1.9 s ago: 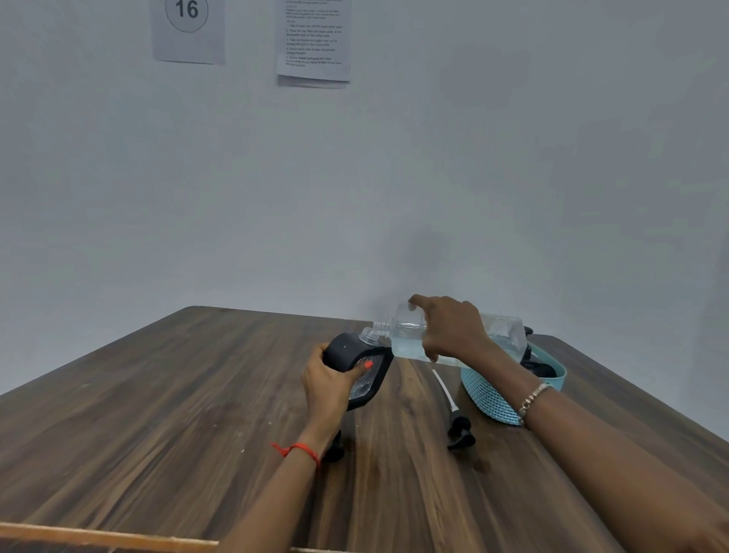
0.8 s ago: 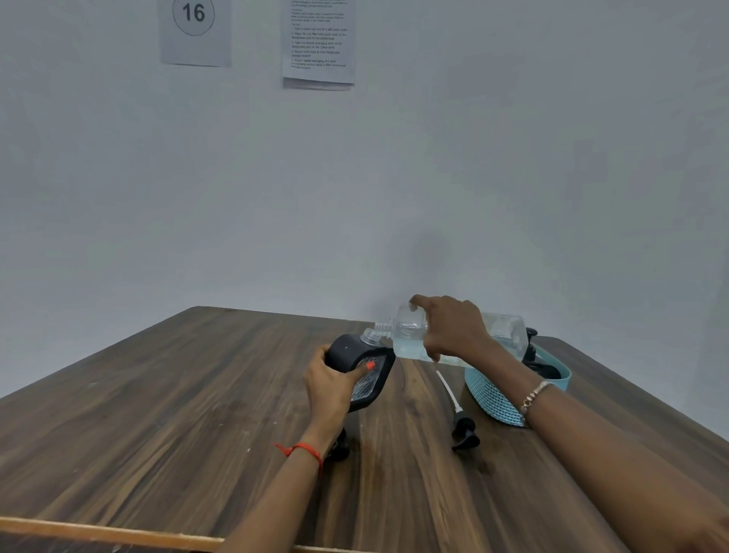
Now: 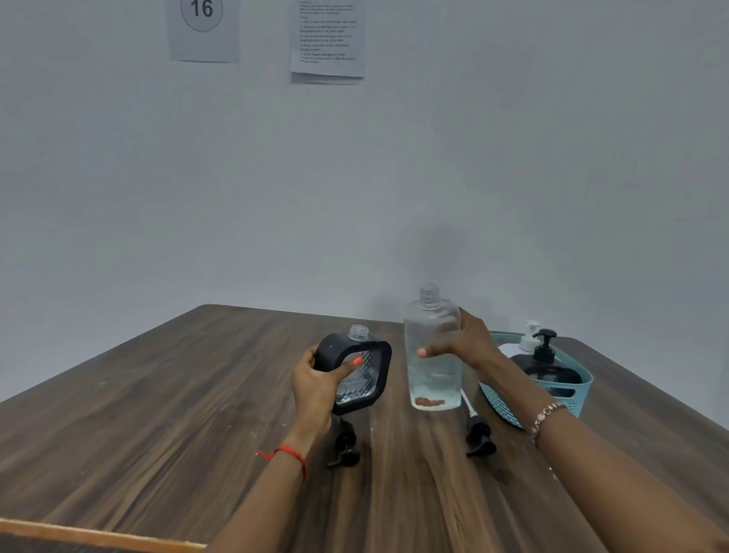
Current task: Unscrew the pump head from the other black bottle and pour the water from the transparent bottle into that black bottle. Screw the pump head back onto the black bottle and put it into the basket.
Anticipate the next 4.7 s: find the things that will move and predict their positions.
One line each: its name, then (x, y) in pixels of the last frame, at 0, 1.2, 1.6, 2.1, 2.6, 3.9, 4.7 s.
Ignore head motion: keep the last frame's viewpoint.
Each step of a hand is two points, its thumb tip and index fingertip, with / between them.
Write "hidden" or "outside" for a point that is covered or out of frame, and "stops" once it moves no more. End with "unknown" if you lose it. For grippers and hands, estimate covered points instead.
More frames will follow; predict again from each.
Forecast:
black square bottle with clear window: (357, 372) (311, 369) (352, 372) (383, 378) (394, 381) (400, 387) (420, 384)
black pump head with short tube: (344, 442) (349, 397) (425, 241) (390, 297) (404, 315) (411, 318) (428, 317)
left hand: (361, 361)/(338, 347) (303, 352)/(290, 339) (343, 356)/(332, 339) (374, 360)/(365, 338) (387, 364)/(375, 342) (392, 368)/(382, 347) (413, 366)/(404, 347)
right hand: (419, 355)/(430, 316) (354, 407)/(338, 395) (414, 237)/(410, 246) (372, 307)/(376, 308) (401, 317)/(414, 339) (390, 337)/(401, 325) (412, 334)/(411, 317)

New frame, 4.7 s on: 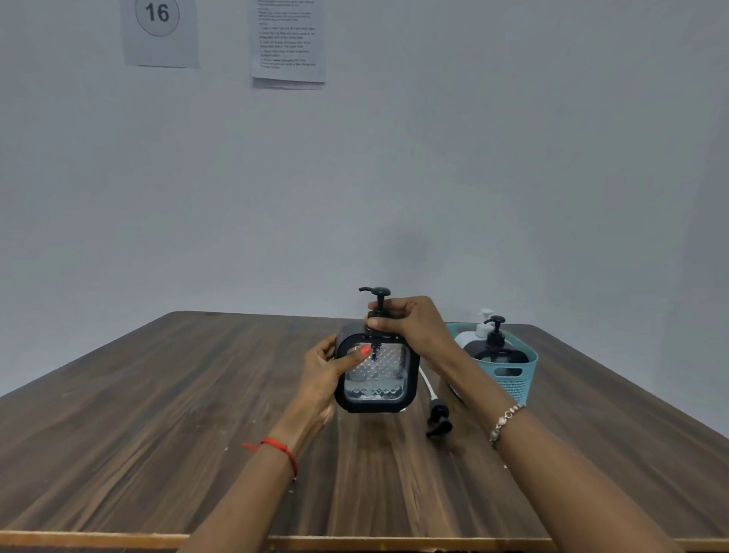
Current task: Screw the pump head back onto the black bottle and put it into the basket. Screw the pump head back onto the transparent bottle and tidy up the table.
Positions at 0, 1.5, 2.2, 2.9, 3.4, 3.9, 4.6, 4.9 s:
black square bottle with clear window: (377, 371) (486, 279) (476, 305) (470, 330) (472, 334) (467, 332) (458, 329) (458, 329)
black pump head with short tube: (379, 308) (496, 235) (480, 274) (474, 310) stops
black pump head with long tube: (439, 414) (439, 414) (439, 414) (439, 414) (439, 414) (439, 414) (470, 252) (468, 175)
left hand: (370, 354)/(362, 338) (484, 262)/(460, 248) (473, 296)/(462, 288) (471, 330)/(465, 330) (466, 327)/(466, 332) (431, 281)/(435, 276) (377, 322)/(356, 301) (389, 322)/(365, 305)
right hand: (368, 325)/(367, 310) (498, 270)/(507, 250) (496, 299)/(493, 286) (498, 331)/(494, 338) (508, 323)/(494, 321) (462, 346)/(440, 339) (454, 258)/(454, 252) (456, 176)/(453, 179)

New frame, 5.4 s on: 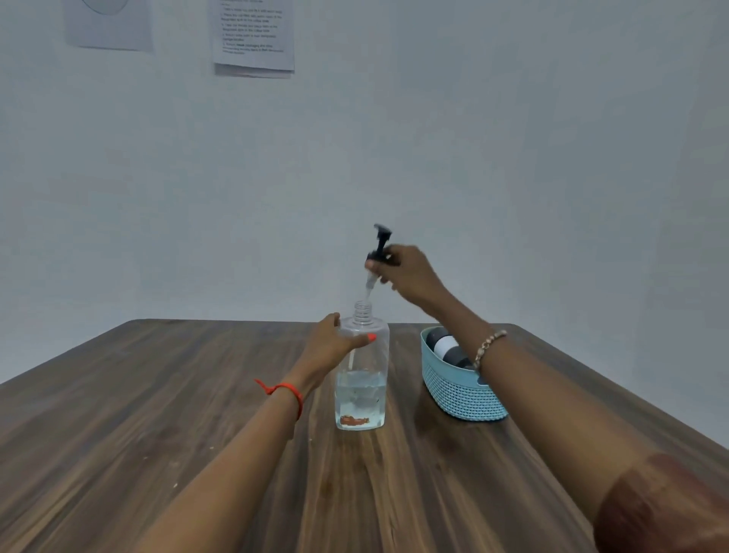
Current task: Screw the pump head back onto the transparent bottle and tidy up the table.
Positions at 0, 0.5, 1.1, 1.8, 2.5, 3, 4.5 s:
black pump head with long tube: (379, 253) (360, 289) (363, 297) stops
right hand: (367, 263)/(370, 264) (350, 301)/(361, 306) (368, 304)/(372, 297) (342, 303)/(368, 300) (372, 301)/(365, 293) (371, 305)/(368, 292) (341, 310)/(358, 303)

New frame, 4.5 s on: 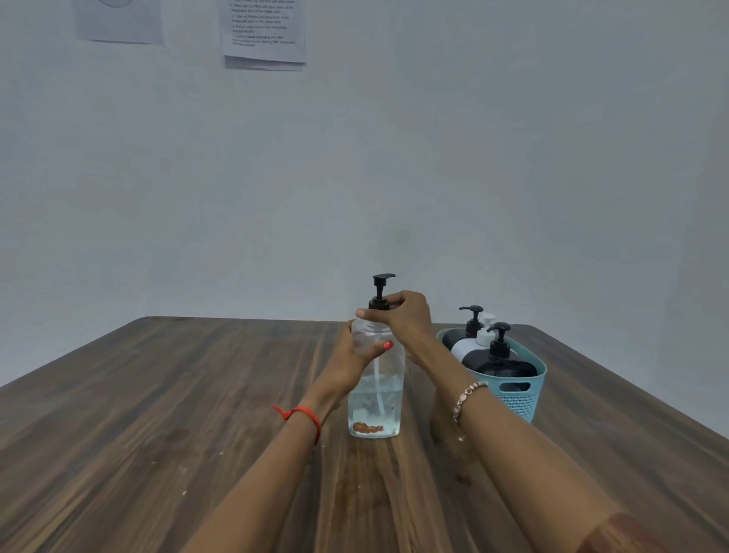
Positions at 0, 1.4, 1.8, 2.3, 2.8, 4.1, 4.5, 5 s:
tall transparent bottle: (377, 381) (376, 382) (375, 380) (375, 380) (376, 378) (421, 311) (421, 302) (420, 304)
black pump head with long tube: (379, 298) (379, 300) (376, 301) (378, 302) (378, 301) (421, 269) (422, 263) (421, 262)
left hand: (393, 339)/(375, 319) (391, 341)/(371, 323) (390, 341)/(372, 324) (389, 340)/(371, 323) (376, 367)/(365, 343) (416, 307)/(408, 296) (424, 304)/(422, 302) (455, 345)/(432, 357)
right hand: (355, 311)/(373, 304) (365, 312)/(372, 302) (371, 277)/(372, 275) (383, 274)/(359, 282) (391, 332)/(390, 323) (435, 293)/(432, 292) (441, 302)/(442, 306) (511, 359)/(502, 361)

